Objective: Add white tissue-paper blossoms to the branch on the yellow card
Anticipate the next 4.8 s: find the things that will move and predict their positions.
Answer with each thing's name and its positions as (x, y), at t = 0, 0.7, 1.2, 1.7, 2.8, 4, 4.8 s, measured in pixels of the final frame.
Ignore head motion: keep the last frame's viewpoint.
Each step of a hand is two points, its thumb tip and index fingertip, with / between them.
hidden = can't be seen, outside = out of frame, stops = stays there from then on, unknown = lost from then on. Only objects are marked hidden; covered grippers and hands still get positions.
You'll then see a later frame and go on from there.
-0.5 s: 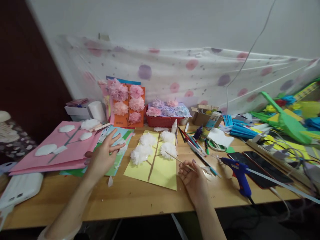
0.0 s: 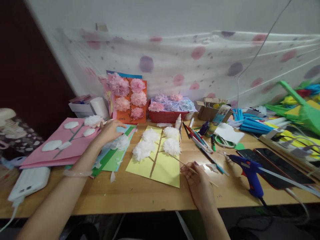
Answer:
thin wooden stick: (194, 170) (192, 172) (191, 173) (174, 176) (162, 171) (171, 175) (171, 183)
small white tissue-paper piece: hidden (124, 144) (148, 160) (148, 154) hidden hidden hidden
left hand: (123, 132)/(124, 129) (126, 141)/(126, 140) (141, 160)/(145, 164) (144, 157)/(146, 161) (141, 178)/(152, 178) (111, 138)/(115, 136) (120, 140)/(119, 132)
right hand: (193, 163)/(189, 168) (192, 164)/(188, 170) (193, 165)/(185, 173) (172, 164)/(165, 179) (158, 161)/(155, 174) (168, 176)/(167, 178) (165, 183)/(161, 186)

